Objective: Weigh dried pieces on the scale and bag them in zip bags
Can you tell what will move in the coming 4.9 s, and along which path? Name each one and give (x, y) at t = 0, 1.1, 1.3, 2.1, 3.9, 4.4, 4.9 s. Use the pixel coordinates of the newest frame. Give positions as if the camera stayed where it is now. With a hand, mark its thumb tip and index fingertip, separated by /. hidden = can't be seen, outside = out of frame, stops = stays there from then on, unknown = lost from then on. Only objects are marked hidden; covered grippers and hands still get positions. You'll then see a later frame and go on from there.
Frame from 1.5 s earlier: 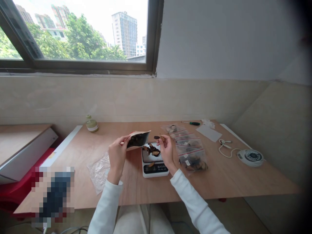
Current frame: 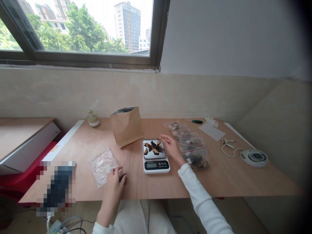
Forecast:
brown paper pouch with red label: (127, 127) (127, 127) (127, 127) (127, 127) (140, 141) (137, 139) (137, 137)
left hand: (123, 174)/(123, 170) (134, 174)/(135, 173) (152, 171)/(153, 168) (118, 109)/(115, 105) (140, 155)/(141, 155) (134, 148)/(135, 148) (132, 145)/(133, 145)
right hand: (163, 140)/(160, 136) (161, 169)/(156, 166) (152, 173)/(150, 167) (164, 157)/(160, 154) unknown

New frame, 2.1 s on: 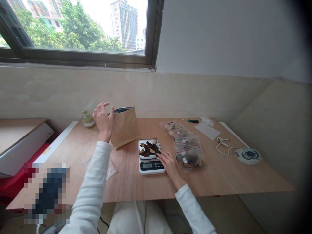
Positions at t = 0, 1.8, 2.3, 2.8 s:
brown paper pouch with red label: (124, 127) (135, 141) (132, 139) (132, 137)
left hand: (113, 109)/(109, 105) (135, 156)/(136, 156) (129, 148)/(130, 149) (127, 146)/(127, 145)

